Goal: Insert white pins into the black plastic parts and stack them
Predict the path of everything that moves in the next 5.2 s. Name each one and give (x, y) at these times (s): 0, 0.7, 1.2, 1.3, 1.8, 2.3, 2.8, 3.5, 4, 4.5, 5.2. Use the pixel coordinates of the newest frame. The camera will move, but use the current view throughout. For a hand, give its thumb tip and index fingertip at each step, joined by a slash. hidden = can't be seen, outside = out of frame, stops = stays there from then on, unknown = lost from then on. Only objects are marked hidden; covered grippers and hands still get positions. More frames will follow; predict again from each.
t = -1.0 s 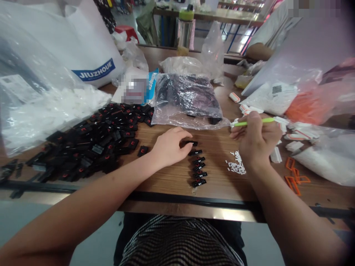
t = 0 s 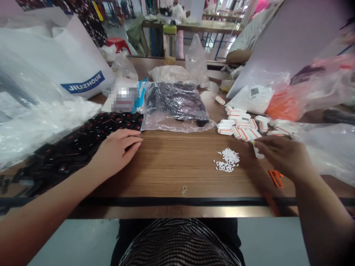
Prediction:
green-handled pick tool: (241, 141) (248, 153) (246, 155) stops
handful of black plastic parts: hidden (193, 117) (187, 131) (187, 132) (180, 127) stops
black plastic part: hidden hidden hidden hidden (183, 153) (183, 157) (183, 157) (185, 157) (186, 159) stops
black plastic part: hidden hidden (201, 144) (197, 135) stops
left hand: (141, 144)/(145, 142) (206, 119)/(199, 108) (196, 135)/(195, 130) (192, 137)/(193, 131) (185, 157)/(183, 152) (180, 157)/(182, 156) (180, 161)/(183, 158) (181, 160)/(183, 159) (182, 162)/(183, 160) stops
right hand: (257, 145)/(256, 143) (250, 148)/(250, 147) (245, 145)/(248, 144) (234, 145)/(235, 143) (202, 150)/(200, 151) (185, 164)/(183, 157) (187, 161)/(186, 159) (189, 160)/(189, 159) (229, 149)/(227, 151) (241, 158)/(240, 160) (239, 156)/(239, 158)

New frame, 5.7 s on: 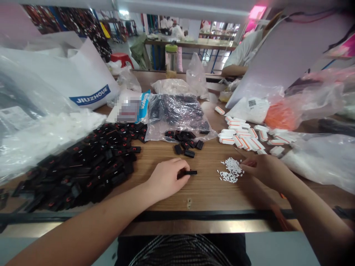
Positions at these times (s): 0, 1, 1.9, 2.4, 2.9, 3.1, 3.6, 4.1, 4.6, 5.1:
right hand: (242, 165)/(244, 170) (199, 172)/(199, 175) (196, 174)/(193, 172) (230, 160)/(226, 161) (244, 158)/(247, 162) (245, 159)/(246, 163) (247, 159)/(243, 158) (246, 158)/(245, 161) (195, 173)/(194, 176) (192, 172)/(192, 175)

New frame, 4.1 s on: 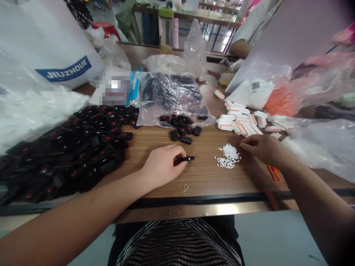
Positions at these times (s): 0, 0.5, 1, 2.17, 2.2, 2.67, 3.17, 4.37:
black plastic part: (186, 140) (186, 140) (186, 140) (186, 147) (185, 147) (179, 149) (184, 149) (183, 150)
left hand: (183, 162)/(184, 160) (183, 163)/(184, 161) (183, 162)/(183, 161) (181, 159)/(180, 159) (179, 155)/(179, 156) (180, 152)/(183, 147) (180, 152)/(182, 150) (179, 154)/(181, 151)
right hand: (243, 145)/(242, 147) (192, 160)/(191, 163) (189, 159)/(189, 162) (189, 148)/(186, 149) (189, 148)/(186, 150) (182, 147)/(189, 156) unknown

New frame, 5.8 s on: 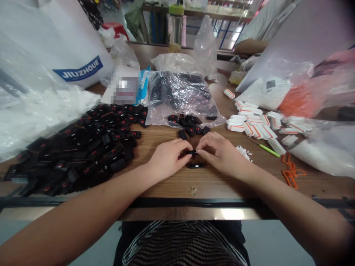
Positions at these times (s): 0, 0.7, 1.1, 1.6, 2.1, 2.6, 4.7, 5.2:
black plastic part: (183, 134) (183, 134) (183, 134) (183, 134) (183, 134) (183, 134) (189, 149) (190, 148)
right hand: (198, 151)/(199, 153) (200, 154)/(196, 156) (252, 152)/(252, 153) (256, 154)/(257, 158) (254, 156)/(255, 159) (197, 151)/(198, 154) unknown

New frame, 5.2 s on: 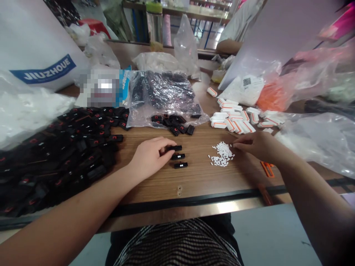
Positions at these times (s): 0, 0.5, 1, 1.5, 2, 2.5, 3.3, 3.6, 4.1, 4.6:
small white pin: hidden (207, 141) (177, 147) (175, 147) (177, 147) (177, 148) (177, 148) (177, 148) hidden hidden
right hand: (235, 145)/(234, 147) (210, 141)/(211, 143) (179, 146)/(180, 149) (180, 149)/(177, 151) (231, 143)/(229, 145) (234, 143)/(236, 147) (236, 142)/(235, 143) (232, 143)/(232, 144) (178, 145)/(179, 148) (177, 147)/(177, 151)

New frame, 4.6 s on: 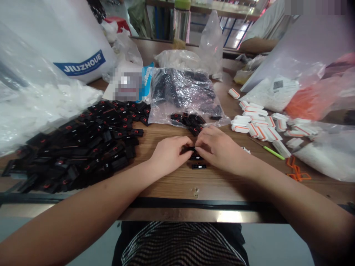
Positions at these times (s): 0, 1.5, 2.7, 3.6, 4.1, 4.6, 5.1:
black plastic part: hidden (217, 149) (200, 183) stops
left hand: (190, 153)/(192, 150) (183, 140)/(185, 139) (194, 186)/(196, 184) stops
right hand: (198, 148)/(197, 152) (217, 153)/(216, 149) (257, 164)/(256, 166) (206, 184)/(206, 188) (208, 188)/(205, 191) (207, 185)/(206, 189) (208, 186)/(205, 188)

